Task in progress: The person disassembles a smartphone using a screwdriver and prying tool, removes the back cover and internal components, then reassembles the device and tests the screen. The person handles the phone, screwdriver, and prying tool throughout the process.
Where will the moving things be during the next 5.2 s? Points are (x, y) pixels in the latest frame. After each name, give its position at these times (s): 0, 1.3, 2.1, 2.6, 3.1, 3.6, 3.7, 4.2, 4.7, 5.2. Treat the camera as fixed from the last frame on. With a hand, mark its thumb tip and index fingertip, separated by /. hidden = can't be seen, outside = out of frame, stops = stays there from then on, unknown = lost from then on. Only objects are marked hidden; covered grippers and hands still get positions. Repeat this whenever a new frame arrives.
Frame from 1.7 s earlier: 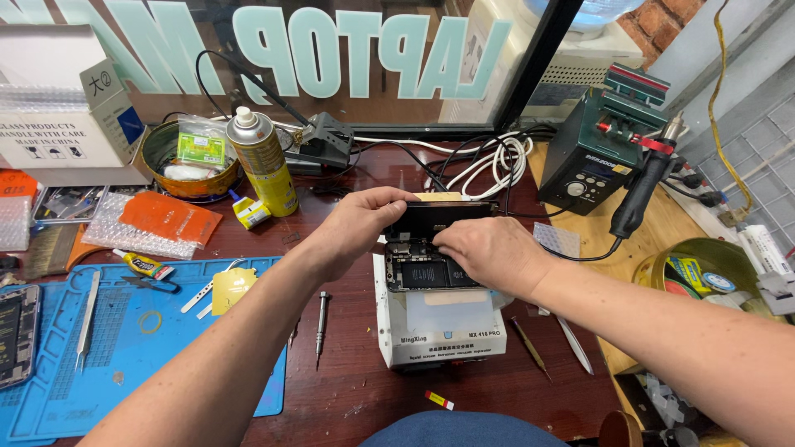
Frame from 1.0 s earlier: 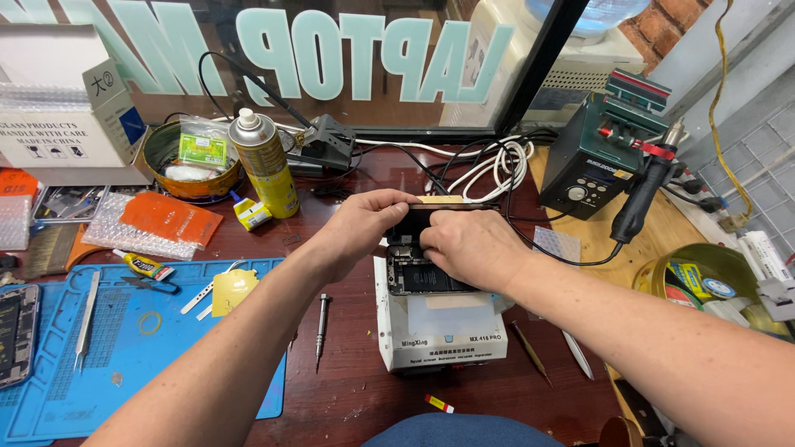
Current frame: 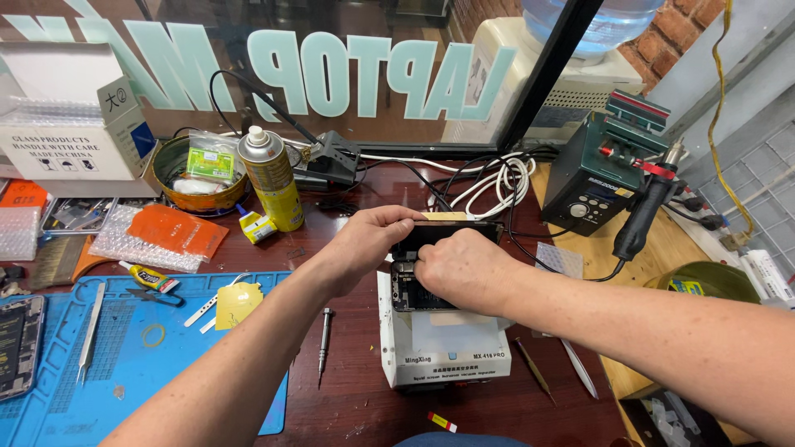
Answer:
phone display panel with silver-edged back: (441, 236) (437, 237) (430, 235) (432, 235) (440, 229) (417, 232) (414, 245) (449, 202) (345, 247) (199, 268)
left hand: (411, 223)/(425, 225) (412, 221)/(427, 227) (413, 221)/(429, 227) (414, 221)/(429, 226) (401, 204)/(422, 207) (410, 254)/(406, 224) (414, 276)/(407, 235) (284, 340)/(281, 335) (278, 264)/(324, 281) (122, 278)/(139, 282)
right hand: (441, 275)/(443, 275) (436, 282)/(445, 279) (433, 276)/(438, 269) (431, 275)/(442, 272) (487, 193)/(487, 168) (478, 235)/(463, 233) (466, 254)/(452, 253) (487, 220)/(471, 219) (386, 267)/(371, 268) (229, 287)/(225, 288)

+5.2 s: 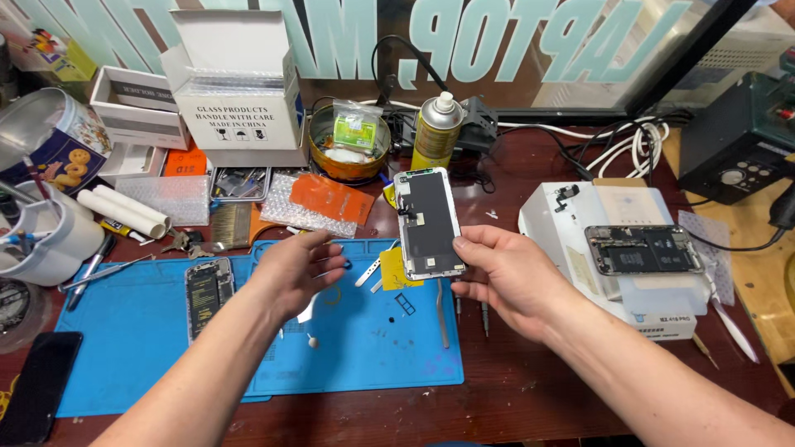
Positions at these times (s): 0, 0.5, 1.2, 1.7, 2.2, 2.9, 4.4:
phone display panel with silver-edged back: (429, 223) (352, 270) (153, 330) (153, 315) stops
black phone screen: (40, 385) (40, 385) (40, 385) (57, 362) (35, 355) (45, 360) (150, 247)
left hand: (325, 232)/(332, 236) (335, 278)/(349, 271) (144, 330)/(151, 325) (114, 349)/(73, 324) (96, 346)/(55, 321) (100, 366)/(48, 336) (147, 225)/(221, 225)
right hand: (462, 242)/(448, 243) (393, 284)/(386, 290) (341, 291)/(341, 294) (234, 288)/(238, 292) (278, 304)/(281, 308) (280, 322)/(285, 328) (351, 286)/(347, 289)

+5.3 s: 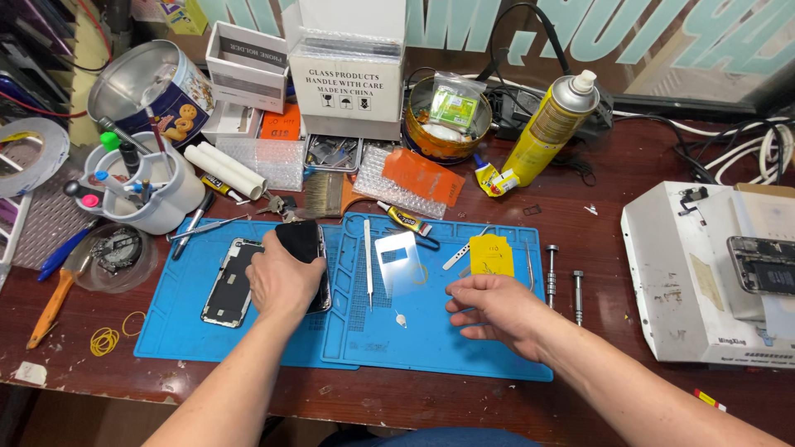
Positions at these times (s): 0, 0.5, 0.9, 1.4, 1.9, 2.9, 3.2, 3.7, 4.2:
open phone body with L-shaped battery: (765, 266) (765, 266) (765, 266) (765, 266) (765, 266) (765, 266) (765, 266) (764, 257) (785, 256)
black phone screen: (302, 258) (306, 265) (305, 264) (196, 292) (162, 315) (179, 295) stops
open phone body with pale purple frame: (313, 276) (312, 274) (308, 270) (201, 297) (167, 318) stops
left hand: (324, 263)/(273, 239) (327, 267)/(276, 245) (332, 271)/(274, 243) (228, 307)/(162, 261) (192, 332)/(141, 281) (408, 245)/(412, 248) (584, 271)/(584, 276) (711, 243)/(718, 254) (715, 244)/(732, 252)
right hand: (454, 291)/(447, 297) (469, 294)/(464, 299) (464, 293)/(458, 299) (432, 285)/(430, 290) (394, 286)/(393, 291) (550, 295)/(539, 292) (792, 281)/outside outside/(783, 211) outside/(793, 205)

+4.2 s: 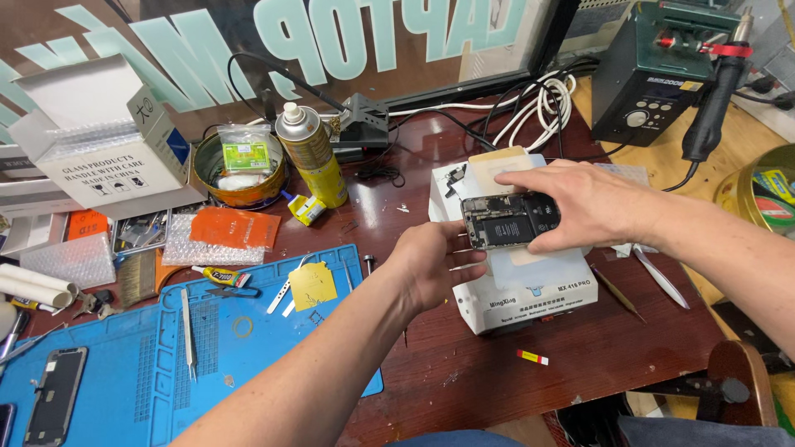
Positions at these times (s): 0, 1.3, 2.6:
open phone body with L-shaped battery: (512, 219) (279, 361) hidden
left hand: (460, 224)/(481, 226) (263, 364)/(276, 367) unknown
right hand: (530, 253)/(496, 174) (278, 363)/(290, 335) unknown

